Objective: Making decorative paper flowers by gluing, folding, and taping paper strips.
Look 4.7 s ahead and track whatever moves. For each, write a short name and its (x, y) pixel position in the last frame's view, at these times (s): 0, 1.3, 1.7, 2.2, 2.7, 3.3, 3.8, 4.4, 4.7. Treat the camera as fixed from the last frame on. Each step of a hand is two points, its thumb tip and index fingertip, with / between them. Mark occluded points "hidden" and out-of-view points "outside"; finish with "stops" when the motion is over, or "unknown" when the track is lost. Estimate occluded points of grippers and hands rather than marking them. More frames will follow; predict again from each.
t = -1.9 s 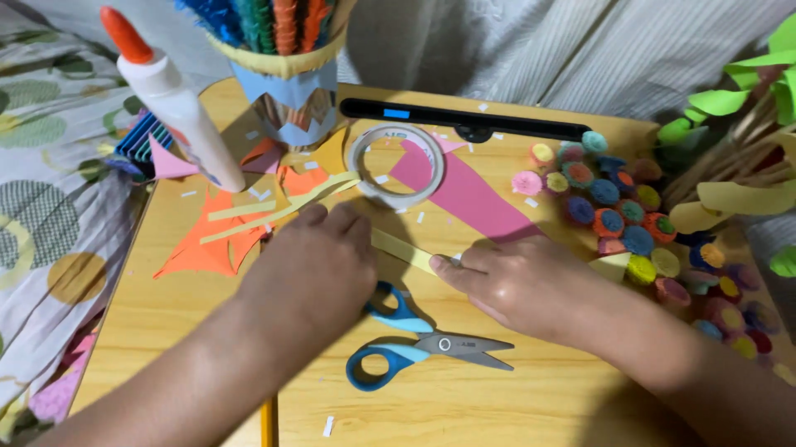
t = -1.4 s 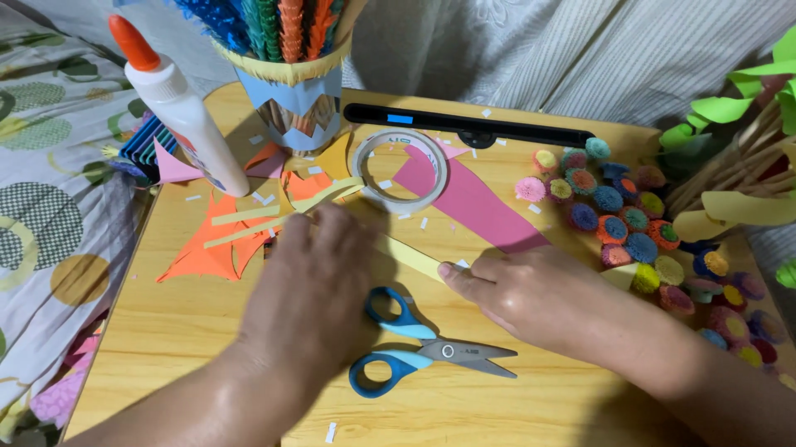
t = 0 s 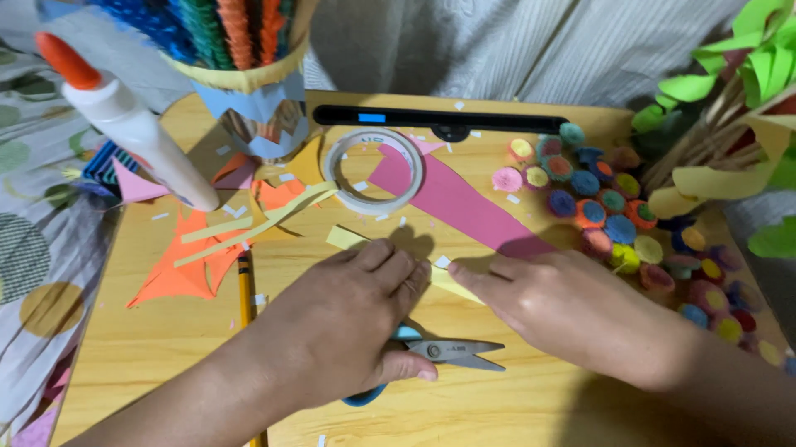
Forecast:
long folded yellow paper strip: (465, 289) (480, 292) (479, 291) (478, 291) (448, 279) (420, 267) (422, 264) stops
left hand: (436, 376)/(426, 264) (445, 385)/(447, 263) (447, 384)/(446, 263) (458, 386)/(445, 266) (464, 403)/(444, 279) (435, 377)/(432, 258) stops
right hand: (505, 300)/(453, 268) (533, 305)/(495, 286) (538, 309)/(497, 288) (546, 319)/(496, 290) (503, 303)/(459, 277) (505, 294)/(472, 275) stops

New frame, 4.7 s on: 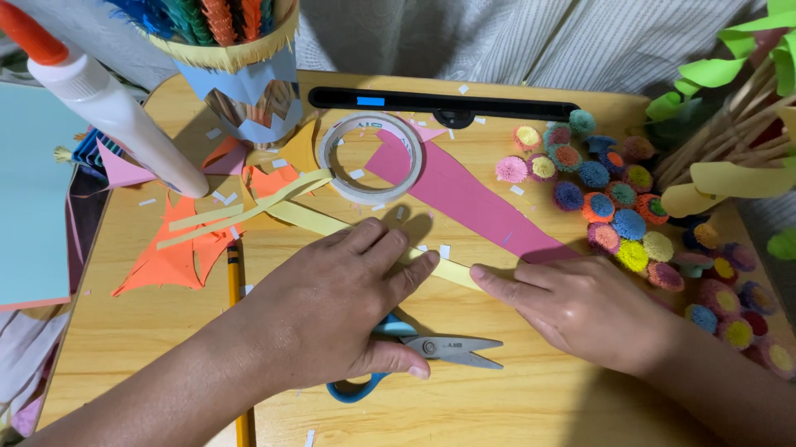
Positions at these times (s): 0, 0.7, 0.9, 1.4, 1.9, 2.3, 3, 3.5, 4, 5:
long folded yellow paper strip: (415, 256) (399, 257) (385, 251) (383, 246) (382, 240) (380, 238) (382, 239) (384, 241) (383, 240) (378, 235)
left hand: (430, 375)/(432, 249) (438, 390)/(434, 255) (444, 404)/(440, 265) (440, 394)/(439, 262) (438, 386)/(442, 256) (437, 382)/(438, 254) (441, 382)/(438, 256) (446, 393)/(435, 266) (464, 396)/(455, 271) (458, 387)/(453, 264)
right hand: (510, 293)/(474, 270) (492, 296)/(452, 277) (475, 293)/(438, 270) (515, 297)/(474, 272) (523, 294)/(470, 280) (518, 293)/(474, 276) (521, 303)/(473, 285) (515, 304)/(471, 283) (507, 301)/(475, 273) (520, 297)/(491, 282)

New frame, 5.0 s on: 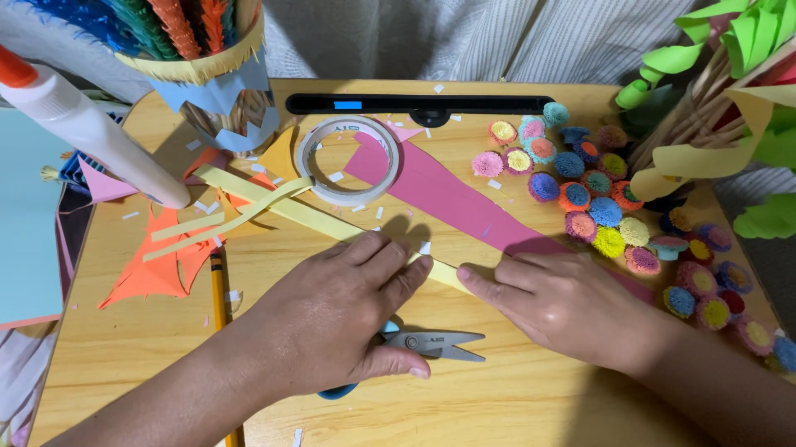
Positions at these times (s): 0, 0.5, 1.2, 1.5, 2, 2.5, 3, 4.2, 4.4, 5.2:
long folded yellow paper strip: (351, 232) (351, 232) (354, 232) (353, 235) (357, 238) (359, 244) stops
left hand: (430, 374)/(424, 256) (431, 373)/(424, 255) (430, 375)/(427, 256) (434, 387)/(424, 263) (465, 389)/(446, 266) (465, 399)/(450, 270) (460, 396)/(458, 274) stops
right hand: (493, 285)/(463, 271) (495, 287)/(463, 273) (500, 292)/(462, 273) (499, 293)/(461, 277) (493, 292)/(459, 275) (501, 297)/(489, 290) (502, 297)/(493, 289) (502, 300)/(489, 285) (502, 302)/(487, 287) (492, 298)/(515, 302)

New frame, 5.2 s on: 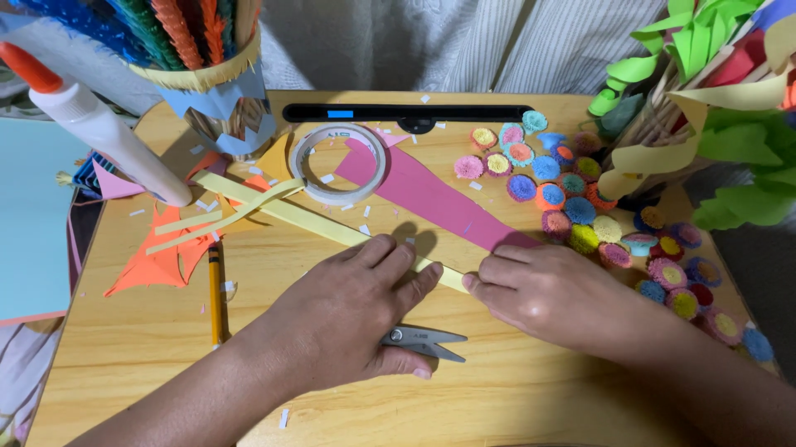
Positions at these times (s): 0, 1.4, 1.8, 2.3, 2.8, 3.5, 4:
long folded yellow paper strip: (346, 236) (345, 233) (343, 236) (334, 239) (330, 239) (332, 237) (320, 226)
left hand: (434, 375)/(435, 263) (436, 378)/(435, 263) (420, 349)/(442, 269) (423, 285)/(417, 275) (408, 271)/(418, 243) (406, 278)/(408, 255) (404, 245)/(410, 251)
right hand: (467, 285)/(489, 289) (528, 311)/(483, 283) (352, 425)/(323, 361) outside outside outside/(106, 424) (116, 400)/(191, 343)

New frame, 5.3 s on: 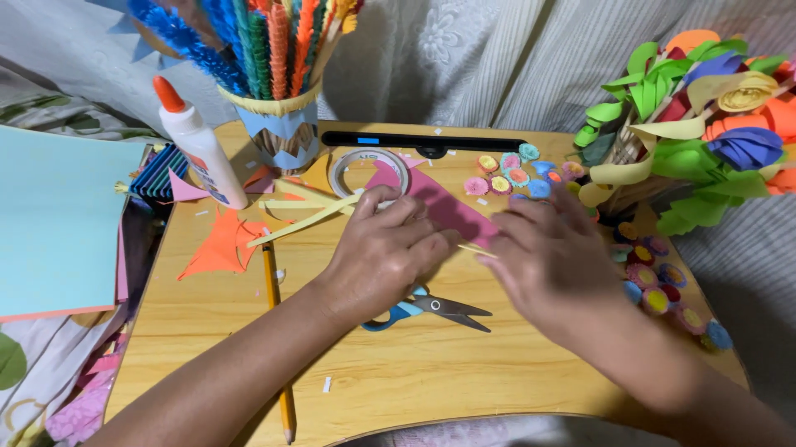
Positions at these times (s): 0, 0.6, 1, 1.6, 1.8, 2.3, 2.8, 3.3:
long folded yellow paper strip: (392, 221) (515, 249) (568, 219) (515, 203) (522, 201) (549, 241) (568, 253) (557, 242)
left hand: (450, 234)/(456, 235) (385, 217)/(399, 206) (386, 191)/(381, 193) (395, 201)/(386, 191) (361, 173)/(357, 180) (385, 196)/(384, 193) (414, 205)/(448, 187) (420, 264)/(431, 238)
right hand: (484, 256)/(487, 240) (647, 299)/(634, 271) (491, 367)/(474, 316) (420, 174)/(383, 173) (421, 176)/(406, 160) (408, 198)/(412, 173) (407, 194)/(408, 190) (412, 190)/(408, 178)

